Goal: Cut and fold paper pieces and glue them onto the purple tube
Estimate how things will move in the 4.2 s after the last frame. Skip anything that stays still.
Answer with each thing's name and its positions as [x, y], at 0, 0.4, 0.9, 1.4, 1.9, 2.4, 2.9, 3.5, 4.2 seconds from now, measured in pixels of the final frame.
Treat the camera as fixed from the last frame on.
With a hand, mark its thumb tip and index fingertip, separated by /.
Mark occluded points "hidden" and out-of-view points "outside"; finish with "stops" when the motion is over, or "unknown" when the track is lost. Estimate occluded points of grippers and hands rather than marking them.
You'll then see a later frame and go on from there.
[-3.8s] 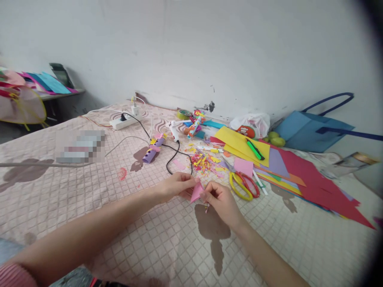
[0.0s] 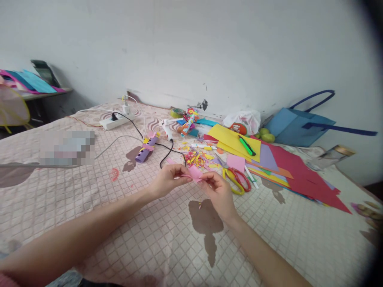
small pink paper square: [195, 174] [194, 176] [191, 186] [191, 178] [193, 185] [194, 186] [195, 183] [195, 176] [193, 178]
left hand: [192, 180]/[190, 178] [192, 178]/[187, 177] [194, 182]/[190, 177] [193, 180]/[189, 184] [192, 174]/[189, 186] [193, 181]/[190, 185] [189, 180]/[190, 179] [193, 182]/[190, 180] [192, 177]/[186, 178]
right hand: [200, 182]/[200, 180] [197, 181]/[199, 176] [192, 186]/[194, 192] [196, 182]/[198, 190] [196, 183]/[198, 190] [198, 182]/[199, 188] [206, 180]/[201, 179] [201, 181]/[202, 181] [198, 180]/[200, 185]

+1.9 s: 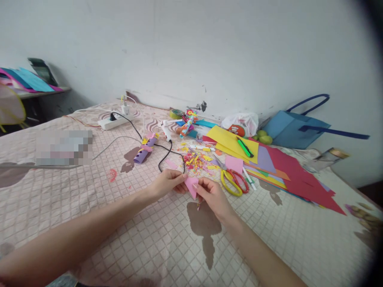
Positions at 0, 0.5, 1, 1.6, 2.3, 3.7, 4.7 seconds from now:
small pink paper square: [192, 186] [193, 187] [194, 184] [194, 177] [192, 179] stops
left hand: [191, 175]/[188, 187] [192, 183]/[189, 186] [188, 182]/[189, 180] [192, 183]/[189, 181] [191, 178]/[185, 179] [192, 180]/[191, 185] [193, 181]/[193, 183]
right hand: [195, 184]/[197, 192] [197, 183]/[198, 189] [205, 181]/[199, 180] [200, 182]/[201, 182] [197, 181]/[199, 186] stops

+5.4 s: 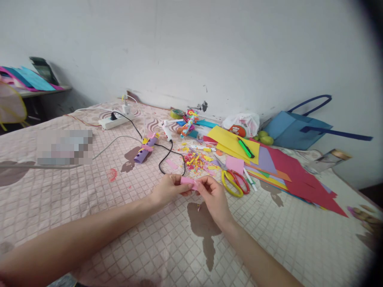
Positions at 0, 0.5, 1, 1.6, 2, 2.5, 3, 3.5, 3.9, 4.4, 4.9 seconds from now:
small pink paper square: [189, 183] [189, 184] [192, 182] [192, 182] [193, 180] [193, 190] [189, 181] [192, 186] [191, 190] stops
left hand: [195, 186]/[193, 188] [194, 188]/[191, 191] [194, 184]/[193, 187] [193, 183]/[190, 187] [191, 178]/[185, 183] [195, 187]/[186, 191] [190, 177]/[184, 182] [191, 174]/[188, 184] [194, 181]/[190, 186] [193, 182]/[191, 183] [195, 191]/[189, 184]
right hand: [198, 182]/[197, 187] [195, 184]/[196, 189] [198, 181]/[199, 186] [198, 182]/[198, 187] [196, 183]/[194, 189] [194, 187]/[197, 192] [197, 182]/[197, 188] [194, 187]/[198, 194] [194, 189]/[197, 196] [191, 189]/[192, 186] [184, 198]/[187, 192]

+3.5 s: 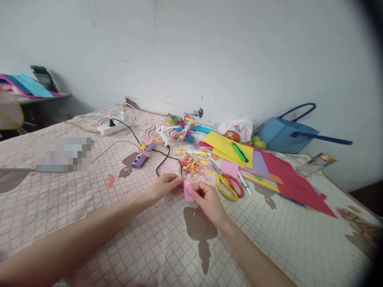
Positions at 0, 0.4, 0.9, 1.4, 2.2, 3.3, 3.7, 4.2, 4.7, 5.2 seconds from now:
small pink paper square: [188, 191] [187, 194] [185, 197] [186, 194] [188, 190] [190, 182] [188, 185] stops
left hand: [187, 178]/[184, 188] [190, 185]/[187, 190] [189, 186]/[187, 187] [191, 195]/[185, 188] [186, 184]/[187, 184] [188, 186]/[182, 187] [191, 190]/[185, 179] [191, 188]/[187, 188] [191, 189]/[187, 191] [191, 188]/[187, 191]
right hand: [190, 191]/[194, 198] [190, 193]/[193, 200] [187, 193]/[188, 191] [180, 203]/[183, 196] [197, 187]/[195, 184] [195, 186]/[198, 189] [194, 187]/[198, 181] [193, 187]/[192, 191] stops

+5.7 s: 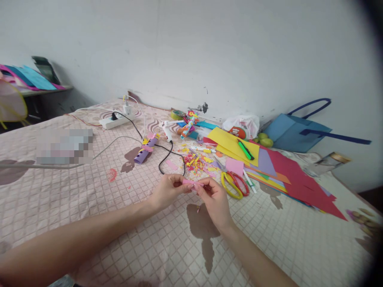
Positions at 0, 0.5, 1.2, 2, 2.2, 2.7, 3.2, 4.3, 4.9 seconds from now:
small pink paper square: [190, 184] [190, 184] [190, 185] [190, 188] [192, 187] [192, 186] [190, 181] [187, 171] [193, 183]
left hand: [195, 187]/[190, 189] [195, 186]/[191, 188] [194, 186]/[191, 190] [194, 186]/[191, 191] [193, 184]/[190, 190] [192, 184]/[188, 189] [195, 187]/[194, 191] [184, 168]/[182, 176] [191, 177]/[186, 187]
right hand: [197, 185]/[197, 188] [197, 186]/[196, 188] [197, 185]/[198, 190] [197, 185]/[197, 192] [203, 181]/[200, 193] [198, 184]/[197, 190] [197, 184]/[198, 190] [201, 216]/[198, 209] [200, 178]/[198, 179]

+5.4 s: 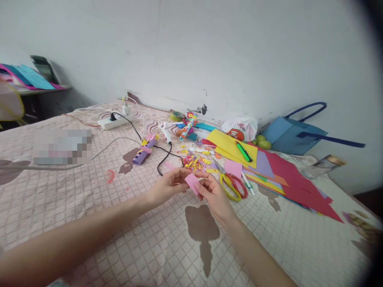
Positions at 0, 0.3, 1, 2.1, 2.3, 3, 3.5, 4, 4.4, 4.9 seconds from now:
small pink paper square: [192, 183] [192, 184] [189, 182] [192, 184] [192, 187] [189, 184] [187, 184] [186, 187] stops
left hand: [191, 188]/[194, 176] [191, 185]/[192, 176] [187, 179]/[185, 172] [188, 182]/[184, 174] [191, 187]/[188, 179] [187, 179]/[186, 172] [187, 178]/[183, 180] [189, 180]/[186, 182] stops
right hand: [197, 184]/[196, 178] [196, 184]/[195, 179] [198, 189]/[190, 178] [200, 184]/[201, 174] [199, 186]/[197, 181] [196, 188]/[198, 179] [193, 191]/[192, 182] [197, 189]/[191, 187] [197, 192]/[188, 188] [196, 192]/[188, 190]

